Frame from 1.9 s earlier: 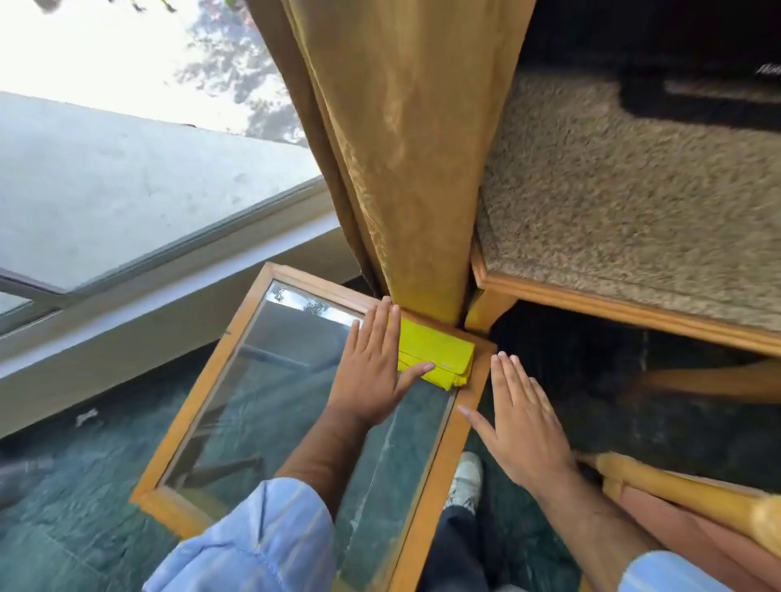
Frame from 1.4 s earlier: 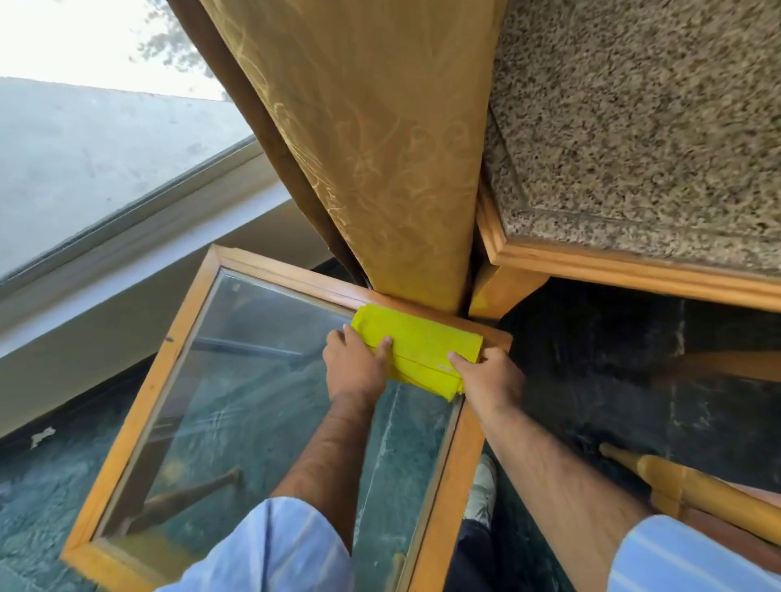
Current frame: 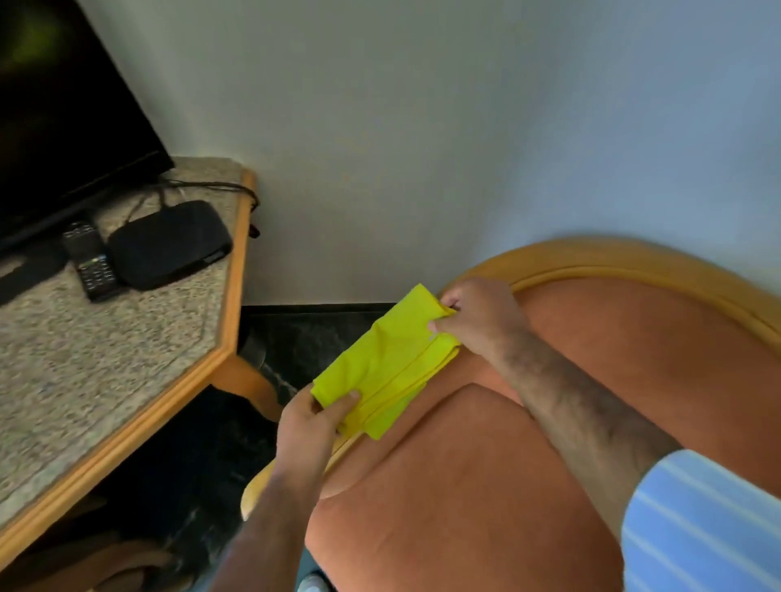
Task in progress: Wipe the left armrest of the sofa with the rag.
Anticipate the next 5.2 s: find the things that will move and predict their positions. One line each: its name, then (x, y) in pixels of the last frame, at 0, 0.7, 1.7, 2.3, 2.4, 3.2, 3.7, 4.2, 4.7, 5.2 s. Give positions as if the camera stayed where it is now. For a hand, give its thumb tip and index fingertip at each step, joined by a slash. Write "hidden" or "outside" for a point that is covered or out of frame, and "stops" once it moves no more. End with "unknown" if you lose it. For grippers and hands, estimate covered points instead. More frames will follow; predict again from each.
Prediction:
folded yellow rag: (386, 363) (395, 348) (390, 358) (404, 350) (406, 347) (347, 402) (344, 406) (362, 383) (394, 355) (402, 340)
left hand: (355, 392)/(351, 386) (425, 377)/(420, 329) (389, 368)/(411, 334) (412, 369)/(441, 341) (412, 365)/(439, 337) (383, 430)/(378, 379) (386, 432)/(381, 381) (399, 416)/(393, 368) (428, 386)/(420, 339) (439, 371)/(428, 323)
right hand: (424, 329)/(438, 321) (451, 313)/(454, 274) (456, 306)/(448, 272) stops

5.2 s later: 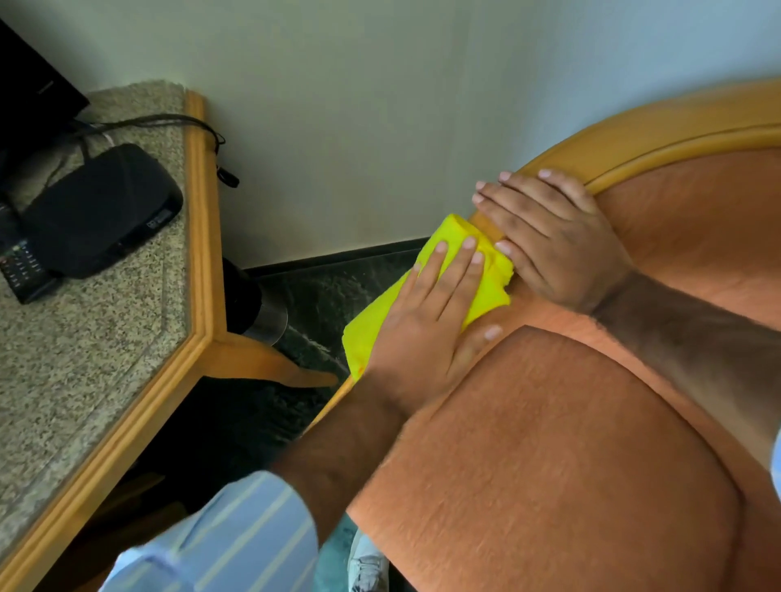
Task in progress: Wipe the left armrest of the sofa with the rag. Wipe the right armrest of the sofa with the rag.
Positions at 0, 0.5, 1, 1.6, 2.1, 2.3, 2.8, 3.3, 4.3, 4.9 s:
folded yellow rag: (427, 295) (436, 293) (438, 304) (434, 310) (413, 345) (428, 306) (399, 364) (403, 367) outside outside
left hand: (483, 331)/(461, 266) (517, 310)/(485, 247) (512, 333)/(499, 271) (491, 333)/(490, 280) (481, 357)/(464, 299) (490, 311)/(468, 255) (466, 366)/(433, 303) (352, 382)/(343, 380) outside outside
right hand: (502, 233)/(485, 185) (506, 230)/(483, 185) (511, 228)/(486, 185) (509, 228)/(487, 186) (510, 229)/(488, 185) (507, 227)/(487, 184) (502, 232)/(490, 189) (435, 326)/(444, 330) outside outside

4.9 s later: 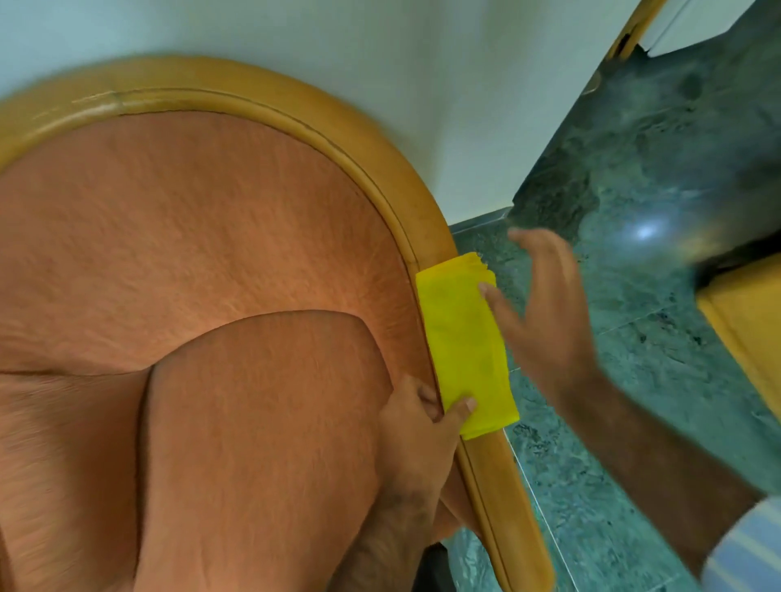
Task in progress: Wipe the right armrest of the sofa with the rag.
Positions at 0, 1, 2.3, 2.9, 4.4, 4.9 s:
folded yellow rag: (465, 347) (471, 362) (489, 406) (468, 372) (471, 383) (461, 372)
left hand: (472, 393)/(440, 400) (445, 243)/(431, 187) (450, 242)/(432, 186) (452, 243)/(435, 188) (456, 252)/(437, 188) (456, 249)/(436, 186)
right hand: (482, 290)/(504, 248) (421, 408)/(454, 354) (433, 447)/(465, 392) (415, 416)/(451, 367) (426, 439)/(455, 384) (415, 434)/(446, 377)

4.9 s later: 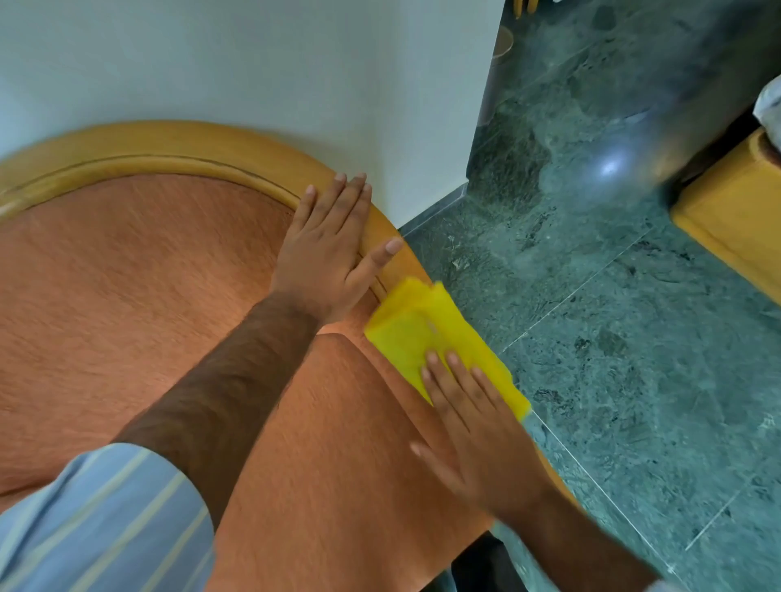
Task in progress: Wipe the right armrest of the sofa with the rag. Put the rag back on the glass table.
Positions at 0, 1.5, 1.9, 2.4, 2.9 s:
folded yellow rag: (445, 358) (415, 308) (179, 399) outside outside
left hand: (394, 238)/(364, 183) (356, 279)/(346, 278) (93, 452)/(78, 424) outside outside
right hand: (417, 434)/(431, 367) (462, 321)/(472, 308) (259, 390)/(254, 335) outside outside

